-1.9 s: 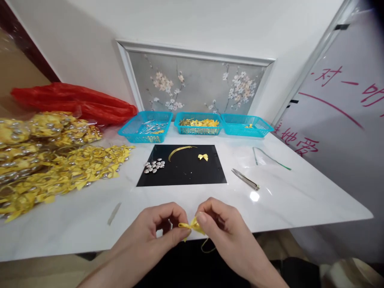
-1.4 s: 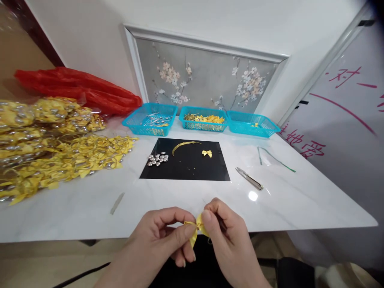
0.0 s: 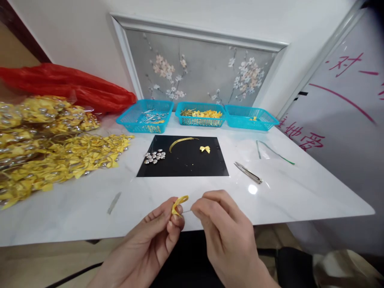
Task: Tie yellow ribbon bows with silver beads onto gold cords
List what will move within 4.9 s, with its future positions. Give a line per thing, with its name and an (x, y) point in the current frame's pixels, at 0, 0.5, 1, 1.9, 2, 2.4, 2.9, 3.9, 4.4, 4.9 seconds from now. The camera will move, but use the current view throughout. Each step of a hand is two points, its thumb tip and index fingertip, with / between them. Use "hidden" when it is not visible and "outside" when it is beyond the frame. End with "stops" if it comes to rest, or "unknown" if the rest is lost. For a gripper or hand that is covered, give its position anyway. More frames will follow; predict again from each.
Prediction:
yellow ribbon bow: (179, 205) (180, 206) (186, 213) (187, 221) (187, 221) (179, 210) (185, 213) (185, 219) stops
left hand: (171, 214)/(172, 202) (171, 217)/(173, 204) (180, 216)/(175, 209) (180, 217)/(179, 217) (181, 217)/(180, 217) (176, 217)/(172, 210) (176, 218)/(174, 209) (180, 219)/(177, 213) (181, 219)/(181, 217) (182, 221)/(179, 215)
right hand: (207, 209)/(191, 217) (203, 209)/(190, 213) (207, 210)/(190, 214) (203, 215)/(194, 225) (203, 215)/(194, 227) (203, 216)/(196, 228) (204, 218)/(187, 219) (205, 218)/(191, 221) (202, 219)/(190, 226) (204, 220)/(192, 228)

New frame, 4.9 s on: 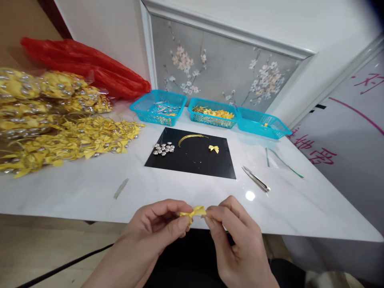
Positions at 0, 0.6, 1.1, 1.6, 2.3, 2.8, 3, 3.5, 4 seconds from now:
yellow ribbon bow: (193, 213) (194, 214) (196, 218) (197, 220) stops
right hand: (214, 218)/(202, 224) (213, 219)/(199, 224) (208, 218)/(197, 228) (205, 220)/(194, 225) (204, 221)/(193, 227) stops

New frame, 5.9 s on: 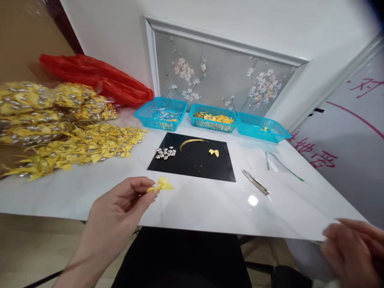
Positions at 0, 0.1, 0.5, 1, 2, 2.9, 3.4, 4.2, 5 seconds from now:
yellow ribbon bow: (161, 186) (174, 193) (196, 210) (193, 219) (196, 214) (181, 189) (189, 196) stops
silver bead: hidden hidden hidden hidden hidden hidden hidden (177, 184) (183, 202)
thin gold cord: hidden hidden (195, 228) (195, 237) (194, 240) (193, 238) (186, 242) (189, 235) (187, 227)
left hand: (160, 192)/(155, 186) (170, 198)/(167, 190) (190, 215)/(192, 212) (193, 215)/(188, 226) (193, 208)/(191, 222) (179, 186)/(180, 182) (161, 160)/(160, 156) (176, 182)/(176, 182) (181, 205)/(182, 197)

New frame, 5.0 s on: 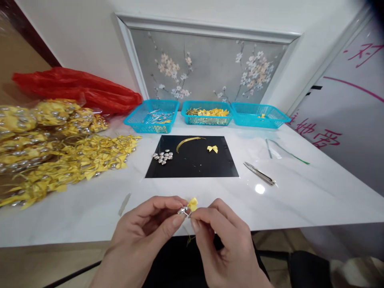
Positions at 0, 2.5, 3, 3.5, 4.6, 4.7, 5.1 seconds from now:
yellow ribbon bow: (192, 205) (192, 205) (196, 201) (203, 212) (202, 215) (202, 218) (206, 218)
silver bead: (183, 212) (194, 204) (195, 203) (200, 215) (197, 223) (196, 224) (195, 226)
thin gold cord: (189, 240) hidden hidden (231, 233) (203, 240) stops
left hand: (181, 215)/(180, 207) (191, 202)/(192, 192) (193, 202)/(196, 205) (198, 214)/(196, 207) (196, 224)/(197, 205) (195, 225)/(200, 214) (193, 230)/(201, 223)

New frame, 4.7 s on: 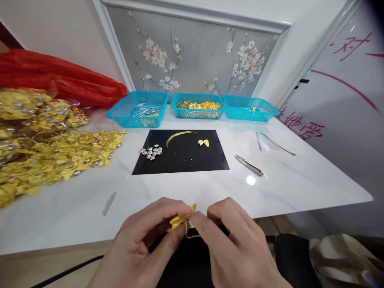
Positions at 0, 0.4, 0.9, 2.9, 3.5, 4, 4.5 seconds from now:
yellow ribbon bow: (182, 218) (183, 219) (182, 218) (185, 238) (183, 229) (182, 222) (187, 245)
silver bead: (184, 221) (183, 224) (183, 224) hidden hidden (184, 229) (184, 255)
thin gold cord: (190, 237) (192, 239) (191, 240) (185, 251) (185, 248) (185, 245) (170, 253)
left hand: (183, 223)/(187, 212) (181, 228)/(188, 220) (184, 226)/(182, 215) (169, 238)/(181, 250) unknown
right hand: (209, 219)/(192, 223) (210, 220)/(194, 231) (208, 229)/(194, 223) unknown

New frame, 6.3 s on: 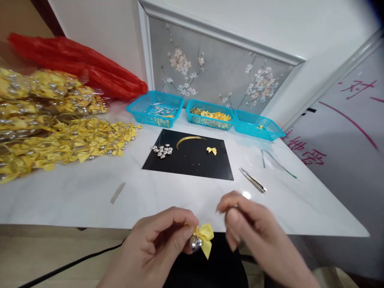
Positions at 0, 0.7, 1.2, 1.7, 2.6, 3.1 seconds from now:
yellow ribbon bow: (203, 238) (196, 232) (194, 227) (192, 239) (194, 193) (195, 191)
silver bead: (196, 242) hidden hidden (183, 237) (191, 206) (194, 195)
right hand: (227, 206)/(223, 210) (201, 234)/(206, 250) (196, 228)/(197, 237) (197, 223)/(188, 211) (204, 191)/(199, 199) (233, 173)/(222, 164)

